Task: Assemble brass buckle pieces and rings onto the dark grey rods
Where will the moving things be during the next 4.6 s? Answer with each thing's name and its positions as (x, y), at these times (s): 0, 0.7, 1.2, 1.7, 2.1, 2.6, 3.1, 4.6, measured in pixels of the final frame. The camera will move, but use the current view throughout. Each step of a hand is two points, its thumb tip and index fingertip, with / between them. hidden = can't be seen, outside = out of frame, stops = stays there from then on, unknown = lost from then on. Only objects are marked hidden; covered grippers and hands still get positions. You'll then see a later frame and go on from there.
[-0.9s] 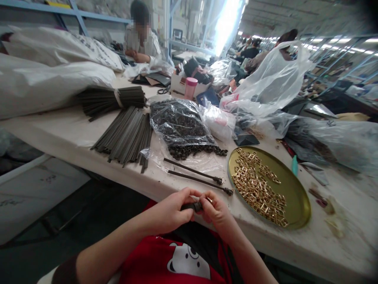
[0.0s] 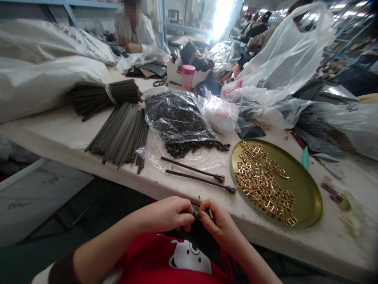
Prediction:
dark grey strap with brass buckle: (195, 215) (198, 214) (200, 215) (193, 209) (195, 202) (203, 183) (201, 181) (196, 179)
left hand: (192, 220)/(191, 229) (199, 225)/(197, 233) (201, 226)/(198, 235) (193, 216)/(188, 225) (199, 207)/(194, 216) (204, 181)/(200, 187) (140, 141)/(137, 140) (192, 193)/(193, 190)
right hand: (201, 214)/(202, 217) (203, 217)/(197, 209) (206, 221)/(198, 207) (205, 213)/(199, 204) (213, 196)/(205, 191) (223, 183)/(224, 183) (226, 185)/(231, 173) (201, 175)/(202, 179)

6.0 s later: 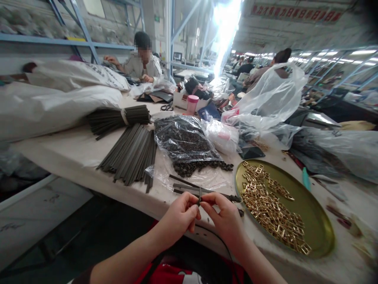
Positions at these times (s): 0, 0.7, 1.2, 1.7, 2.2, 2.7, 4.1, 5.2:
dark grey strap: (197, 204) (197, 210) (198, 205) (199, 212) (188, 199) (188, 177) (210, 206) (212, 204)
small dark ring: (200, 201) (201, 212) (201, 209) (201, 212) (190, 198) (188, 178) hidden hidden
small dark ring: hidden hidden hidden hidden hidden (199, 169) (223, 200) (215, 202)
left hand: (200, 207)/(199, 206) (198, 215)/(201, 218) (196, 213)/(200, 216) (196, 215)/(200, 218) (188, 202)/(191, 200) (188, 180)/(188, 181) (208, 209)/(205, 217) (213, 206)/(211, 215)
right hand: (203, 202)/(202, 202) (203, 213)/(202, 220) (205, 210)/(207, 218) (205, 212)/(207, 221) (201, 219)/(202, 231) (200, 170)/(199, 170) (226, 200)/(225, 200) (219, 204)/(217, 199)

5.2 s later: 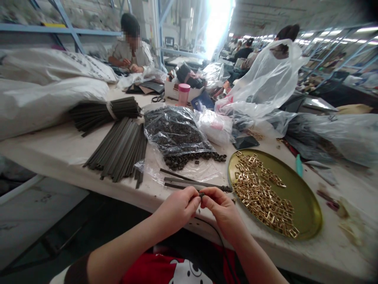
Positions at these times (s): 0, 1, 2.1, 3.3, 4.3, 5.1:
dark grey strap: (197, 197) (201, 192) (190, 189) (185, 192) (189, 201) (200, 205)
brass buckle: hidden hidden (199, 199) (193, 203) (198, 213) (196, 202)
small dark ring: hidden (200, 192) (185, 194) hidden (183, 207) (184, 200)
small dark ring: (201, 195) (203, 191) (188, 191) hidden (187, 203) (188, 198)
left hand: (199, 200)/(197, 208) (201, 194)/(199, 202) (198, 195)/(195, 200) (193, 199)/(190, 204) (199, 209)/(197, 213) (192, 211)/(194, 211)
right hand: (205, 197)/(203, 192) (209, 197)/(206, 194) (199, 198)/(200, 196) (195, 198)/(191, 204) (196, 217)/(194, 209) (200, 202)/(197, 195)

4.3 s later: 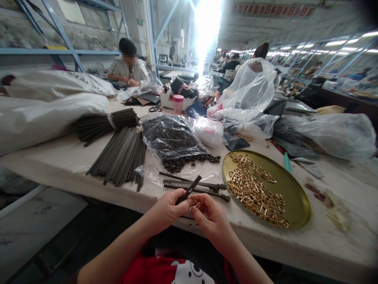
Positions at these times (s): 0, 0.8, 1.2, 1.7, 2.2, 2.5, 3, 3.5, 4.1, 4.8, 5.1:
dark grey strap: (186, 195) (197, 200) (188, 189) (191, 198) (188, 211) (190, 205) (194, 196) (197, 191) (187, 206) (191, 207) (193, 204)
brass buckle: (194, 204) (193, 197) (193, 193) (204, 194) (192, 207) (189, 207) (196, 197) (197, 197) (191, 204) (185, 209) (188, 205)
left hand: (195, 200)/(194, 205) (189, 205)/(192, 206) (192, 195)/(190, 201) (187, 202)/(184, 212) (191, 219)/(192, 217) (189, 209)/(186, 216) (193, 200)/(191, 205) (197, 195)/(193, 199) (190, 213)/(192, 211) (186, 210)/(182, 215) (191, 206)/(187, 210)
right hand: (193, 208)/(191, 202) (196, 196)/(194, 191) (195, 193)/(193, 187) (205, 192)/(205, 187) (194, 207)/(195, 207) (192, 207)/(192, 208) (200, 189)/(199, 196) (205, 186)/(204, 189) (194, 200)/(197, 202) (202, 209)/(189, 206) (203, 203)/(193, 206)

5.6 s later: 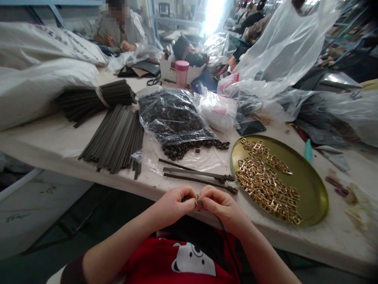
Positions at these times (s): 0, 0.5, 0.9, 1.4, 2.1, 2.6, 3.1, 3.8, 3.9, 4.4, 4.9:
dark grey strap: (200, 204) (194, 208) (191, 215) (188, 209) (196, 197) (188, 181) (183, 183) (190, 195) (189, 195) (190, 188) (192, 183)
brass buckle: (197, 202) (196, 209) (196, 217) (195, 207) (199, 198) (195, 180) hidden hidden hidden hidden hidden
small dark ring: hidden hidden hidden hidden hidden hidden (196, 157) (196, 188) (194, 189) (193, 185) (194, 180)
left hand: (196, 202)/(196, 207) (196, 211)/(196, 216) (195, 223)/(195, 226) (195, 213)/(196, 214) (196, 203)/(204, 188) (194, 181)/(196, 185) (188, 181)/(189, 186) (191, 200)/(191, 204) (191, 200)/(190, 205) (192, 191)/(190, 197) (193, 184)/(193, 189)
right hand: (201, 201)/(200, 206) (199, 208)/(203, 206) (199, 218)/(200, 215) (201, 218)/(194, 207) (205, 197)/(204, 189) (196, 162)/(194, 161) (197, 159)/(195, 158) (196, 191)/(192, 183) (196, 193)/(189, 181) (197, 190)/(191, 182) (198, 184)/(197, 180)

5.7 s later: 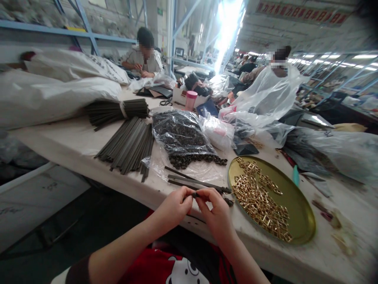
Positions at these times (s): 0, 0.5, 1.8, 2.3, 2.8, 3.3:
dark grey strap: (193, 196) (191, 194) (196, 195) (192, 212) (195, 213) (199, 205)
brass buckle: hidden hidden (201, 199) (202, 206) (204, 214) (208, 204)
small dark ring: (196, 195) (193, 193) (200, 193) (195, 210) (200, 214) (203, 205)
left hand: (191, 198)/(197, 197) (190, 201)/(198, 190) (196, 197)/(201, 199) (193, 217)/(200, 191) (193, 217)/(200, 187) (198, 209)/(205, 183)
right hand: (198, 199)/(196, 196) (197, 198)/(193, 193) (204, 197)/(203, 200) (199, 211)/(195, 204) (207, 212)/(198, 209) (207, 208)/(209, 207)

